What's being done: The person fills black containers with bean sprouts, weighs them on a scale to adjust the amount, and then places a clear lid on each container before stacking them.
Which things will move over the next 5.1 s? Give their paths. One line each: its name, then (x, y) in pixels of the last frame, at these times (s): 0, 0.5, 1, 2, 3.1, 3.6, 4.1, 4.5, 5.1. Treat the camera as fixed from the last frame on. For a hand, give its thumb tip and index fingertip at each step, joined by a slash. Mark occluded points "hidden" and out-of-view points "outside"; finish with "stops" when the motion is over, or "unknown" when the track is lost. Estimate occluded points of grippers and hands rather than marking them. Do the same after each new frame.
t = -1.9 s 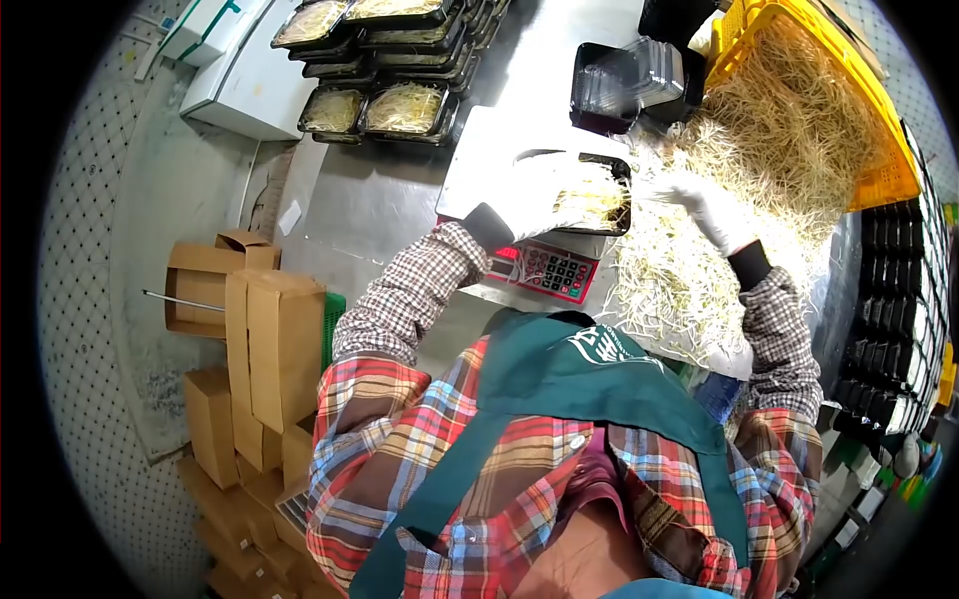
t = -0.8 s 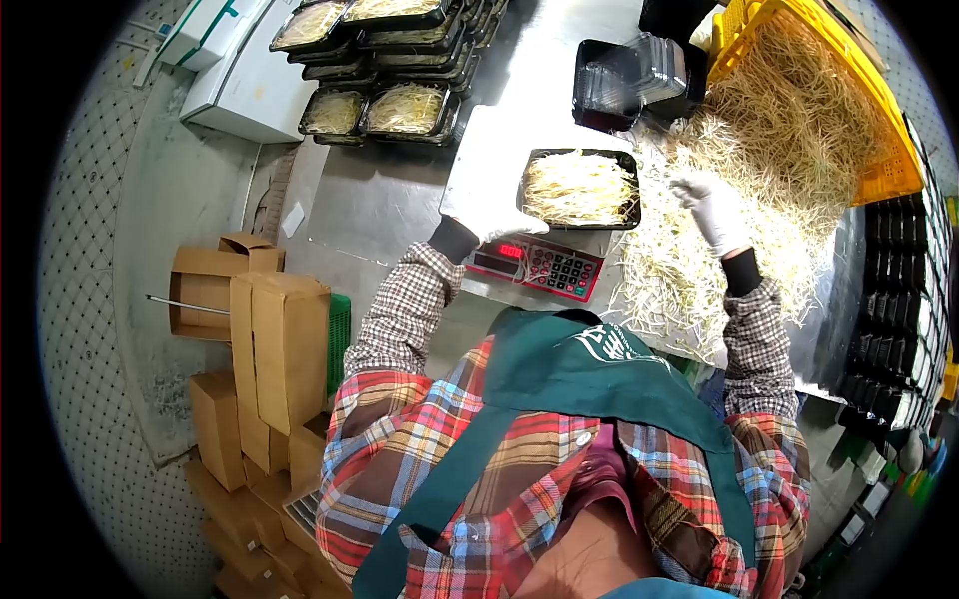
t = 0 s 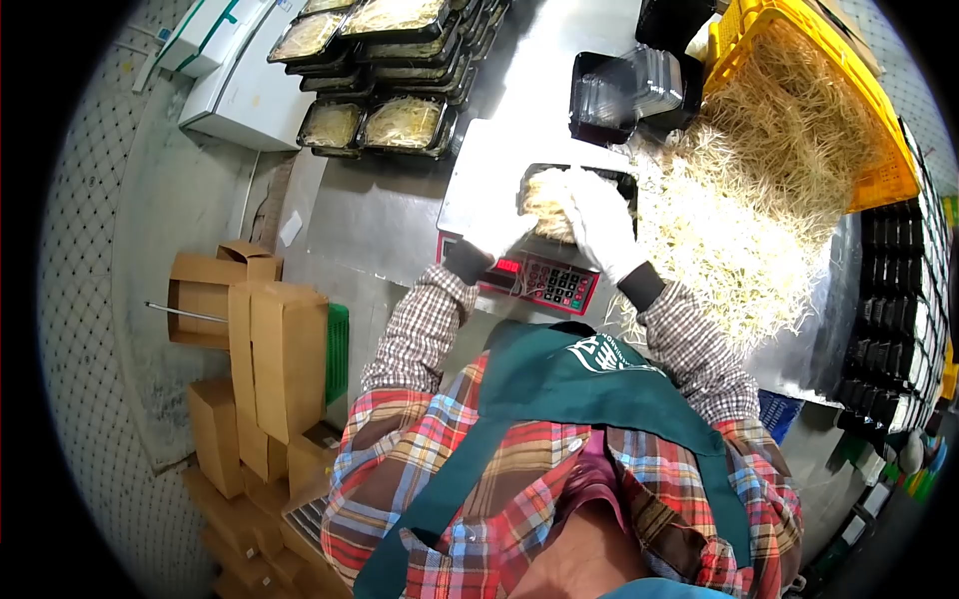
black tray of bean sprouts: (577, 204) (576, 209) (576, 209) (576, 209) (534, 195) (531, 196) (318, 117) stops
clear plastic lid: hidden (647, 74) (620, 78) (578, 209) (532, 193) (526, 193) (315, 114) stops
left hand: (530, 220)/(519, 172) (531, 226)/(519, 181) (433, 190)/(428, 171) (529, 177)/(528, 164) (513, 230)/(521, 227) (542, 232)/(536, 230) (303, 132)/(306, 133) (290, 136)/(303, 143) (727, 278)/(754, 223)
right hand: (568, 204)/(572, 171) (637, 104)/(631, 76) (657, 55)/(655, 49) (622, 175)/(623, 182) (538, 162)/(553, 141) (513, 156)/(516, 139) (589, 200)/(594, 182) (686, 266)/(719, 244) (766, 299)/(804, 258)

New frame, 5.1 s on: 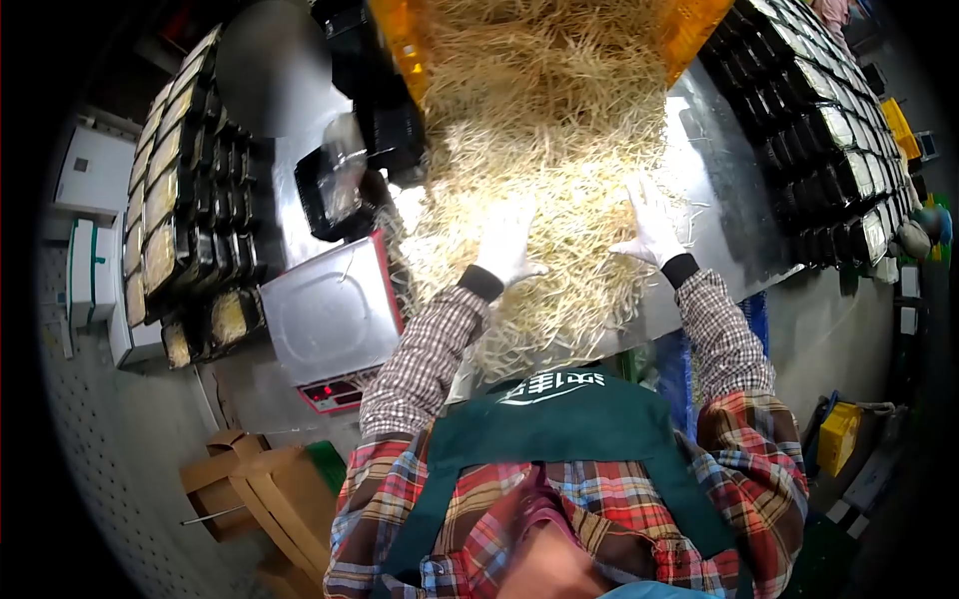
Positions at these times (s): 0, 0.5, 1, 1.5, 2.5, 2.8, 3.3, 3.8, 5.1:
loose bunch of bean sprouts: (577, 232) (605, 186) (619, 179) (631, 218) (479, 238) (486, 252) (477, 237) (501, 232) (525, 221)
left hand: (541, 267)/(530, 195) (593, 200)/(581, 169) (597, 180)/(597, 162) (611, 247)/(623, 195) (475, 273)/(459, 217) (470, 280)/(454, 227) (465, 274)/(436, 218) (455, 241)/(444, 218) (493, 254)/(505, 185)
right hand: (611, 251)/(626, 179) (621, 205)/(603, 145) (645, 188)/(622, 148) (658, 248)/(638, 191) (505, 259)/(466, 200) (517, 247)/(481, 213) (520, 238)/(470, 187) (528, 195)/(514, 145) (537, 260)/(537, 178)

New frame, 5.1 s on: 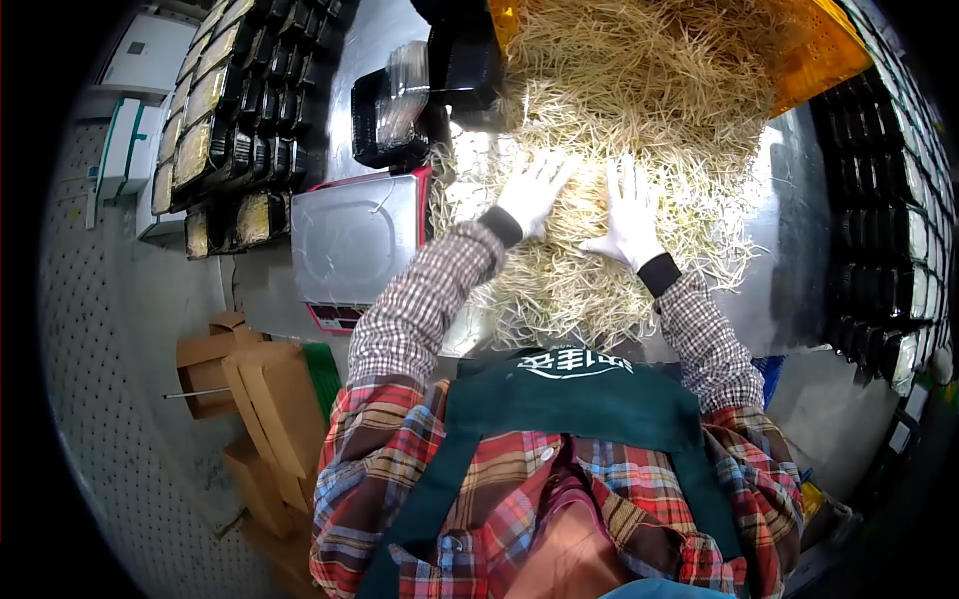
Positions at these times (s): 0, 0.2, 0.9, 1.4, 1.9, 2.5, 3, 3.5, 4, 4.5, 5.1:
black plastic tray: hidden hidden hidden hidden (459, 67) (463, 59) (547, 180) (569, 224) (426, 251) (340, 253) (348, 249)
handful of bean sprouts: hidden hidden hidden hidden hidden hidden (705, 167) (641, 208) (394, 265) (318, 265) (285, 285)
loose bunch of bean sprouts: (581, 207) (570, 216) (619, 215) (559, 232) (519, 200) hidden hidden hidden hidden hidden hidden
left hand: (538, 228)/(572, 162) (545, 228)/(577, 162) (541, 222)/(563, 202) (520, 254)/(521, 249) (520, 208)/(502, 216) (488, 73)/(478, 77) (521, 229)/(532, 208) (527, 213)/(522, 186) (412, 259)/(404, 218) (342, 279)/(312, 229) (280, 255)/(283, 228)
right hand: (581, 250)/(608, 167) (582, 261)/(595, 177) (673, 222)/(675, 171) (544, 213)/(559, 138) (539, 228)/(531, 162) (597, 239)/(595, 164) (702, 199)/(699, 172) (674, 242)/(646, 190) (422, 266)/(375, 226) (340, 267)/(300, 237) (313, 273)/(276, 245)

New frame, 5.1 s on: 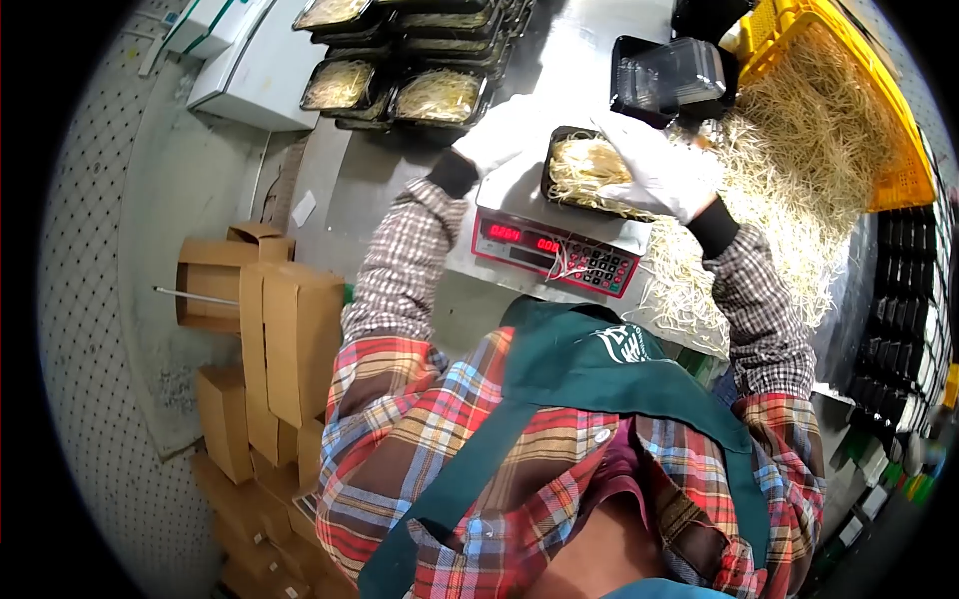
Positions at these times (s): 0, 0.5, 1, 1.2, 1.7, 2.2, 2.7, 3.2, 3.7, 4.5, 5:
black plastic tray: (599, 174) (599, 174) (599, 174) (599, 174) (599, 174) (599, 174) (599, 174) (599, 174) (622, 178) (616, 177) (614, 174)
handful of bean sprouts: (592, 169) (622, 172) (629, 173) (631, 173) (615, 174) (615, 174) (632, 178) (632, 180) (627, 178) (626, 179) (612, 174)
left hand: (553, 138)/(563, 114) (617, 200)/(614, 143) (621, 192)/(614, 142) (618, 192)/(615, 143) (548, 143)/(556, 115) (603, 200)/(603, 131) (622, 189)/(640, 148) (614, 177)/(622, 134) (614, 200)/(610, 136) (622, 191)/(625, 147) (525, 131)/(520, 94)
right hand: (608, 176)/(598, 123) (651, 181)/(656, 157) (678, 182)/(673, 178) (731, 191)/(725, 185) (780, 218)/(775, 210) (736, 221)/(752, 166) (669, 188)/(665, 177) (754, 161)/(750, 152) (657, 183)/(661, 147) (653, 184)/(639, 138) (694, 81)/(690, 72)

